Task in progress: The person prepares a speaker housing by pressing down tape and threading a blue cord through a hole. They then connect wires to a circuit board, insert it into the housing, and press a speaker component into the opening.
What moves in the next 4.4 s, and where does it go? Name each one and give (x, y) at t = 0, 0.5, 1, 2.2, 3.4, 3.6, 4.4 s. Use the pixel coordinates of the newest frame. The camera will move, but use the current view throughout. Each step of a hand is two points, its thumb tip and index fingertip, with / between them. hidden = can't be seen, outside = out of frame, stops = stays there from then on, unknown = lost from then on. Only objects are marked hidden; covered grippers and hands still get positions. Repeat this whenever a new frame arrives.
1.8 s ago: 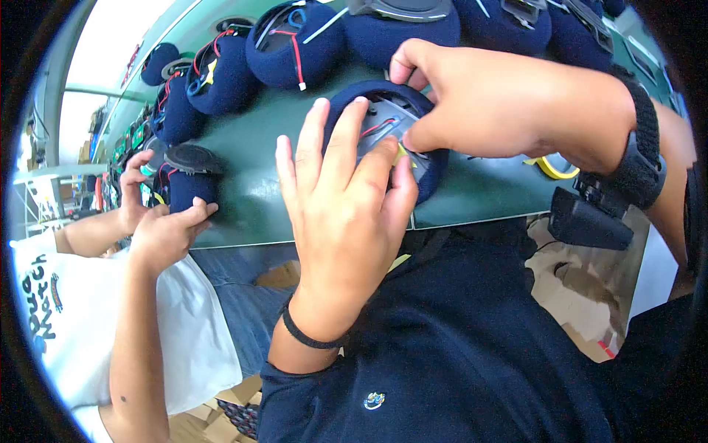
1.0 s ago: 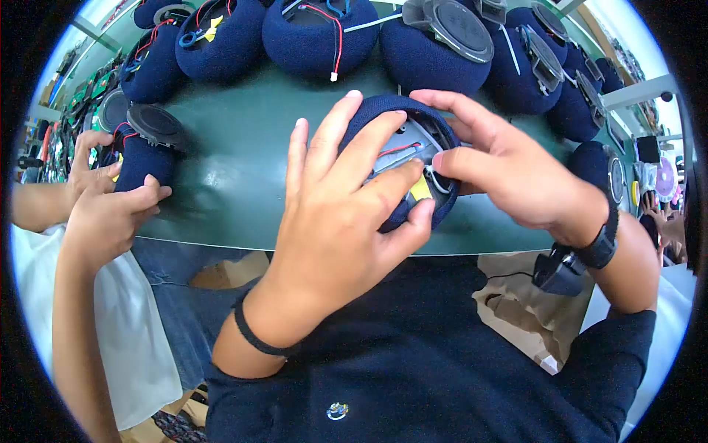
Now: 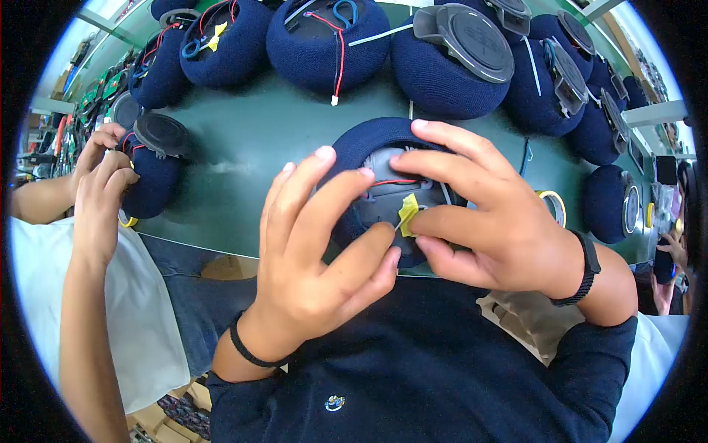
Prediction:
navy fabric speaker housing: (393, 190) (394, 194) (387, 199) (374, 205) (380, 212) (376, 213) (374, 211)
blue cord: hidden hidden (368, 204) (366, 240) (368, 234) (372, 232) (321, 220)
left hand: (380, 255)/(379, 230) (346, 235)/(347, 216) (349, 261)/(351, 220) (339, 245)/(341, 225) (376, 277)/(327, 193) (360, 236)/(353, 212) (311, 223)/(312, 201)
right hand: (435, 242)/(420, 224) (432, 242)/(421, 217) (406, 255)/(399, 220) (391, 247)/(384, 226) (423, 270)/(428, 221) (419, 266)/(420, 218) (413, 282)/(402, 227)

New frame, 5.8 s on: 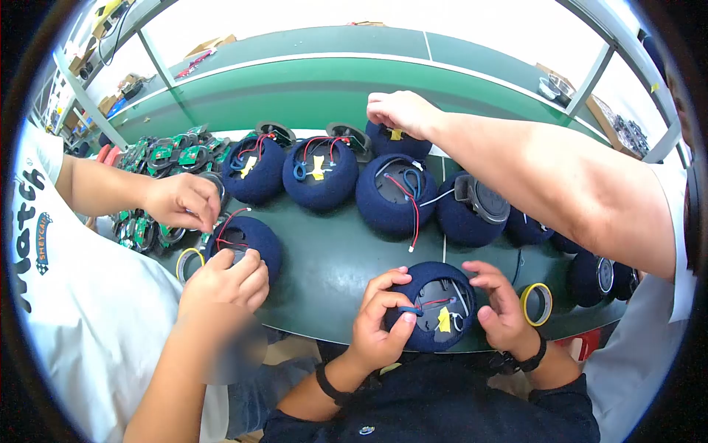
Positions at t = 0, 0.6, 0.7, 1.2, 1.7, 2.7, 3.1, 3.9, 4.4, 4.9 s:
navy fabric speaker housing: (431, 307) (432, 305) (431, 304) (430, 303) (432, 304) (403, 328) (402, 315) (484, 294) (490, 302) (470, 307)
blue cord: (409, 310) (411, 311) (411, 310) (412, 311) (407, 313) (397, 318) (403, 305) hidden hidden hidden
left hand: (413, 313)/(408, 308) (413, 314)/(409, 307) (413, 314)/(409, 307) (415, 316)/(411, 306) (413, 315)/(409, 307) (403, 317)/(399, 311) (407, 305)/(400, 300) (447, 243)/(448, 238) (468, 229)/(476, 220) (435, 296)/(426, 278)
right hand: (480, 304)/(479, 283) (449, 351)/(462, 274) (450, 353)/(462, 274) (407, 297)/(411, 231) (376, 157)/(375, 154) (334, 133)/(334, 125) (348, 132)/(350, 134) (372, 158)/(375, 150) (505, 318)/(526, 265) (464, 349)/(501, 274)

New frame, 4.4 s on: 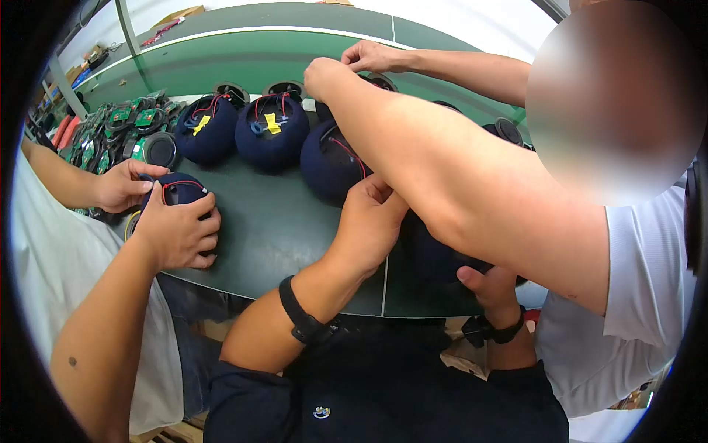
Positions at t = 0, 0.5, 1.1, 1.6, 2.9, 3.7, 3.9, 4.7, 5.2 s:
navy fabric speaker housing: (440, 257) (420, 265) (399, 267) (403, 266) (434, 266) (404, 268) (401, 267) (404, 268) (400, 281)
blue cord: hidden hidden (392, 275) (378, 248) (423, 252) (420, 260) stops
left hand: (416, 179)/(424, 173) (384, 252)/(374, 234) (390, 298)/(372, 230) (368, 246)/(370, 245) (394, 251)/(394, 242) (396, 298)/(368, 235) (395, 298)/(366, 234) (398, 297)/(373, 236) (403, 295)/(366, 236)
right hand: (457, 274)/(475, 226) (416, 310)/(450, 234) (395, 321)/(439, 229) (397, 319)/(444, 236) (440, 315)/(468, 232) (433, 273)/(432, 259) (423, 278)/(416, 262) (426, 276)/(426, 264) (425, 273)/(429, 265)

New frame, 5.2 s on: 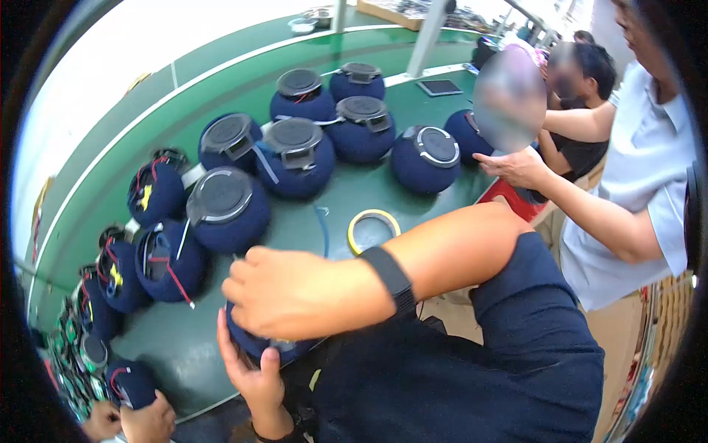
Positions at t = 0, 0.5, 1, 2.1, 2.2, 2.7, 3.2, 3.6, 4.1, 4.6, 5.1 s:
navy fabric speaker housing: (269, 332) (270, 342) (270, 315) (265, 300) stops
round gray cover with green circuit board: hidden hidden hidden hidden hidden (48, 339) (220, 370) (232, 360) (242, 348) (238, 334) (236, 328)
left hand: (272, 348)/(221, 311) (268, 342)/(225, 312) (274, 344)/(220, 311) (89, 361)/(84, 359) (86, 362)/(82, 362) unknown
right hand: (269, 321)/(268, 309) (265, 329)/(260, 314) (267, 314)/(248, 305) (279, 288)/(270, 262) (278, 290)/(279, 260) (267, 281)/(266, 263) (252, 253)/(253, 238) (264, 307)/(253, 298) (283, 322)/(272, 318) (278, 319)/(270, 312) (277, 306)/(271, 301)

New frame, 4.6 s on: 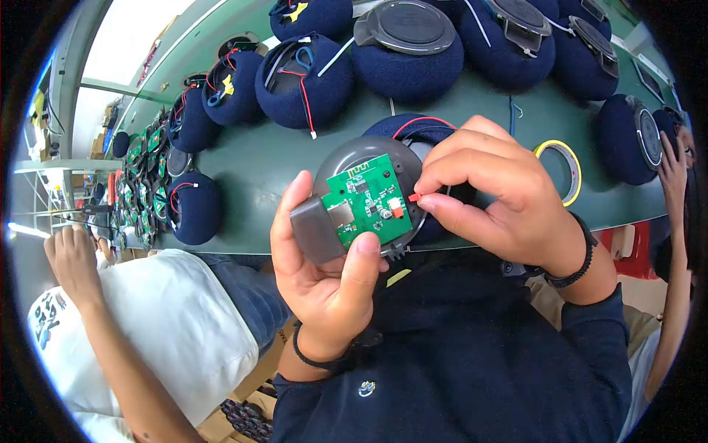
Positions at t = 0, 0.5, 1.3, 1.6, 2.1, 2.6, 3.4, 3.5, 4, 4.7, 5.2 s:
round gray cover with green circuit board: (365, 199) (367, 189) (320, 235) (356, 217) (371, 202) (374, 191) (384, 191) (383, 191) (365, 200) stops
left hand: (367, 234)/(295, 174) (364, 225)/(293, 167) (300, 278)/(243, 215) (360, 263)/(280, 208) (379, 249)/(293, 193) (376, 230)/(294, 165) (383, 227)/(316, 158) (384, 227)/(315, 165) (362, 236)/(292, 187) (360, 236)/(295, 187) (368, 239)/(301, 191)
right hand: (430, 207)/(428, 192) (439, 188)/(435, 178) (435, 228)/(431, 208) (428, 230)/(425, 215) (431, 223)/(433, 206) (432, 222)/(432, 206) (438, 209)/(448, 197) (441, 216)/(449, 198) (463, 142)/(463, 128) (405, 171)/(402, 147) (426, 210)/(397, 193)

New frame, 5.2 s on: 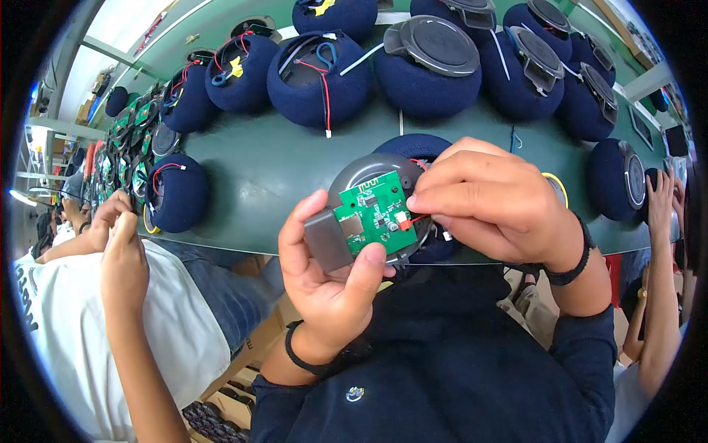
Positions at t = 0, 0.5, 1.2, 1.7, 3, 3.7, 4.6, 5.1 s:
round gray cover with green circuit board: (376, 212) (377, 213) (381, 213) (382, 207) (392, 205) (400, 204) (452, 207) (426, 195)
left hand: (378, 248)/(313, 190) (379, 250)/(314, 190) (378, 248)/(313, 189) (386, 249)/(312, 185) (388, 242)/(323, 174) (395, 240)/(338, 168) (418, 232)/(426, 216) (413, 279)/(333, 162)
right hand: (441, 225)/(421, 205) (460, 226)/(436, 211) (441, 222)/(436, 210) (442, 216)/(444, 205) (441, 217)/(454, 194) (442, 215)/(420, 147) (498, 246)/(481, 137) (447, 268)/(443, 154)

